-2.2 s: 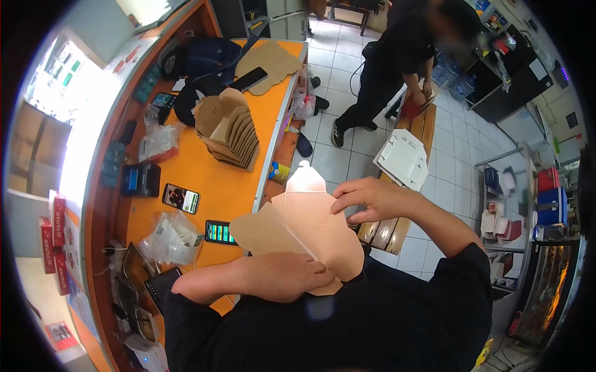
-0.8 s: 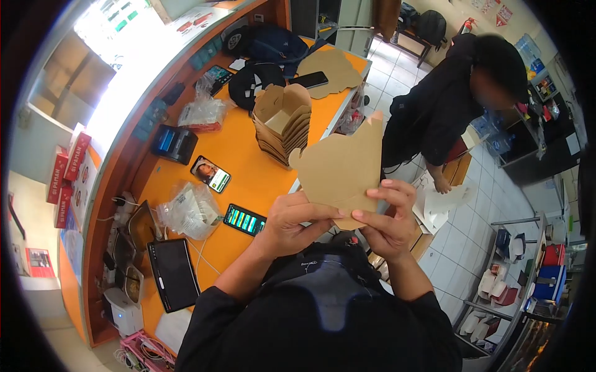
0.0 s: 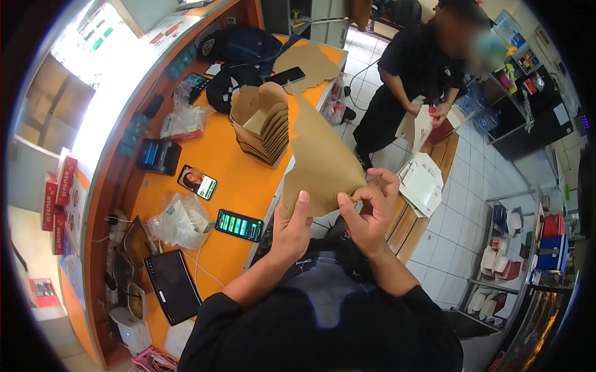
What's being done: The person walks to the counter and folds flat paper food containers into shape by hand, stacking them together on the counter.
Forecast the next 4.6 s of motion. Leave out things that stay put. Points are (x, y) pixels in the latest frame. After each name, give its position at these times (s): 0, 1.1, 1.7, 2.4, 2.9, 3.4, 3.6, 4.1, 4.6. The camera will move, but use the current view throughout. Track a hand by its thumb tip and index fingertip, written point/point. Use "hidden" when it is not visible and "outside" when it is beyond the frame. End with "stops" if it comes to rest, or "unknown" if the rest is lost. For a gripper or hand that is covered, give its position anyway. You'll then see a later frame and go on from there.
brown paper food container: (321, 163) (299, 218) (299, 216) (313, 224) (313, 230) (305, 231) (302, 235) (309, 253) (324, 268)
left hand: (302, 193)/(310, 177) (316, 254)/(324, 246) (318, 257)/(315, 213) (319, 238)/(312, 228) (307, 227)/(303, 220) (294, 241)/(303, 215) (300, 241)/(310, 211) (307, 259)/(328, 244) (321, 271)/(344, 263)
right hand: (340, 196)/(352, 197) (341, 235)/(340, 220) (336, 242)/(337, 233) (330, 233)/(329, 226) (321, 226)/(321, 221) (326, 214)/(323, 203) (328, 212)/(319, 201) (336, 238)/(325, 243) (352, 271)/(347, 262)

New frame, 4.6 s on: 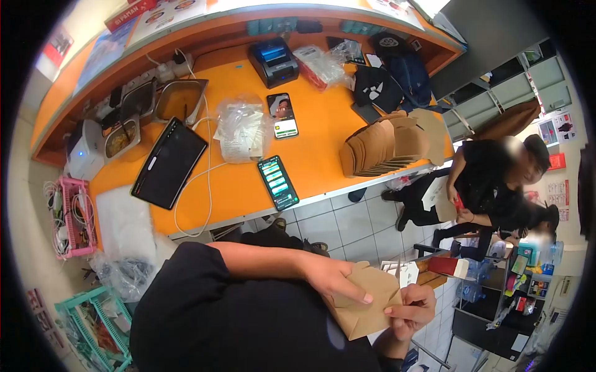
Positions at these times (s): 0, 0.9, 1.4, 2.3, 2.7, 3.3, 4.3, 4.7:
brown paper food container: (365, 299) (359, 266) (369, 251) (362, 266) (379, 269) (420, 266) (413, 247) (390, 246)
left hand: (369, 302)/(374, 306) (341, 300)/(344, 301) (340, 270)/(353, 259) (359, 267)/(367, 263) (364, 269)/(367, 269) (413, 260)/(413, 257) (402, 247)/(402, 249) (385, 245)/(392, 243)
right hand: (390, 318)/(387, 309) (371, 288)/(378, 256) (377, 277)/(381, 266) (366, 280)/(377, 273) (369, 289)/(377, 286) (436, 276)/(437, 277) (411, 266)/(416, 271) (389, 266)/(413, 248)

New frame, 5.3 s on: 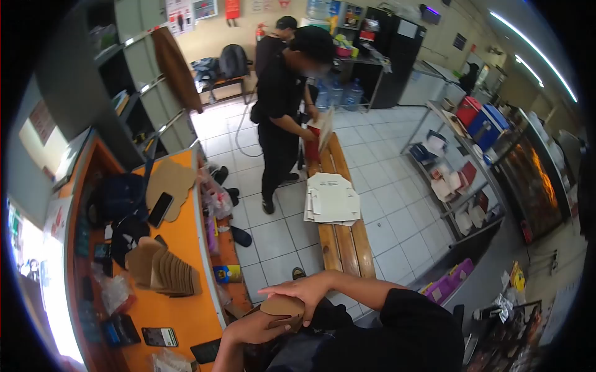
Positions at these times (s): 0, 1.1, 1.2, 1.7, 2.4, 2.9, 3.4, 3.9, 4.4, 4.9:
brown paper food container: (283, 311) (226, 246) (215, 244) (121, 248) (136, 251) (137, 246) (139, 241) (139, 253) (138, 256) (137, 261)
stack of brown paper containers: (168, 272) (168, 272) (168, 272) (168, 272) (171, 269) (170, 265) (169, 255) (171, 269) (172, 272) (172, 274)
left hand: (287, 329)/(292, 321) (243, 276)/(195, 258) (237, 272)/(181, 259) (141, 264)/(103, 262) (160, 270)/(118, 269) (161, 266)/(119, 266) (162, 262)/(121, 264) (162, 273)/(124, 277) (156, 277)/(125, 278) (147, 278)/(128, 278)
right hand: (307, 324)/(260, 291) (256, 259)/(229, 227) (241, 248)/(210, 218) (143, 249)/(116, 236) (162, 254)/(136, 246) (163, 250)/(138, 243) (165, 244)/(142, 237) (164, 251)/(143, 246) (162, 252)/(145, 246) (161, 257)/(143, 252)

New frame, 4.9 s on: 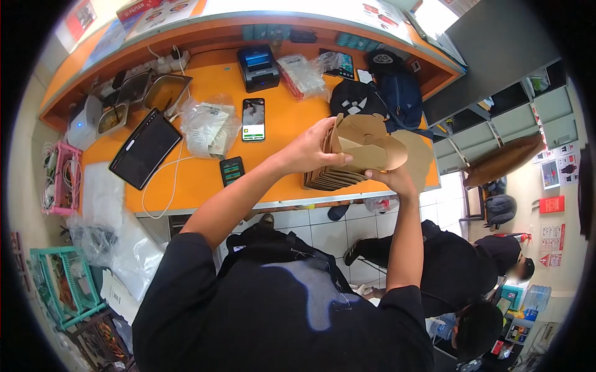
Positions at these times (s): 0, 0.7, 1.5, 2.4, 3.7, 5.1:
brown paper food container: (365, 143) (369, 144) (366, 156) (359, 163) (348, 167) (357, 133)
stack of brown paper containers: (337, 171) (341, 170) (354, 173) (350, 145) (338, 155) (346, 159)
left hand: (350, 161)/(344, 123) (344, 170)/(348, 121) (344, 170)/(358, 128) (337, 177)/(341, 141) (336, 160)/(346, 121) (347, 120)/(357, 110)
right hand: (365, 175)/(370, 148) (366, 172)/(382, 136) (364, 180)/(385, 149) (379, 155)/(393, 145) (368, 163)/(371, 146) (392, 127)/(373, 116)

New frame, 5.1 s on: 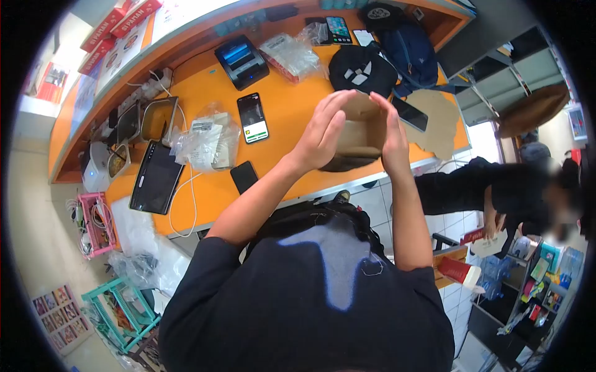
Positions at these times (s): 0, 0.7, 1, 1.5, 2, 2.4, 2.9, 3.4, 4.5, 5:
brown paper food container: hidden hidden hidden hidden hidden (451, 126) (453, 122) (445, 172) (459, 165) (375, 257)
flat brown container blanks: hidden hidden hidden hidden hidden (424, 114) (431, 120) (423, 174) (430, 110) (409, 131)
left hand: (338, 115)/(350, 97) (345, 115)/(343, 96) (377, 169)/(345, 125) (423, 278)/(418, 273) (419, 258)/(411, 263) (427, 161)/(433, 143) (438, 135)/(443, 120) (425, 200)/(439, 188) (454, 144)/(462, 140) (367, 261)/(377, 261)
right hand: (398, 110)/(373, 97) (388, 110)/(377, 93) (418, 118)/(414, 99) (462, 146)/(455, 139) (421, 176)/(420, 176) (453, 146)/(453, 146) (457, 150)/(440, 141) (455, 192)/(458, 180) (458, 169)/(468, 165) (378, 277)/(385, 271)

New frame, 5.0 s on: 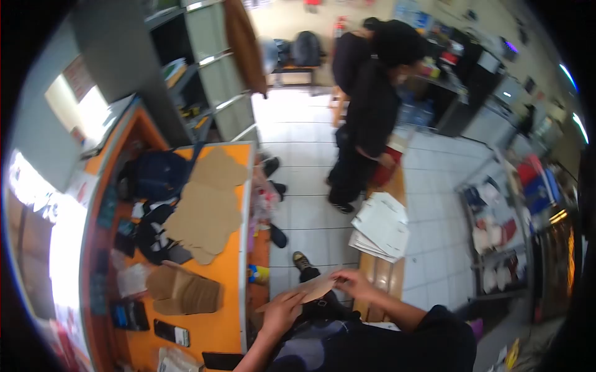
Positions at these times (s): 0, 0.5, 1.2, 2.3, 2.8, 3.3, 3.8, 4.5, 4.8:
brown paper food container: (305, 290) (338, 329) (317, 364) outside outside outside outside outside outside
left hand: (300, 303)/(304, 293) (321, 345)/(324, 337) (319, 369)/(321, 357) (305, 366)/(307, 351) outside/(315, 358) outside/(323, 371) outside outside outside
right hand: (335, 285)/(331, 277) (354, 334)/(352, 329) (324, 366)/(322, 361) outside outside/(340, 369) outside outside outside outside

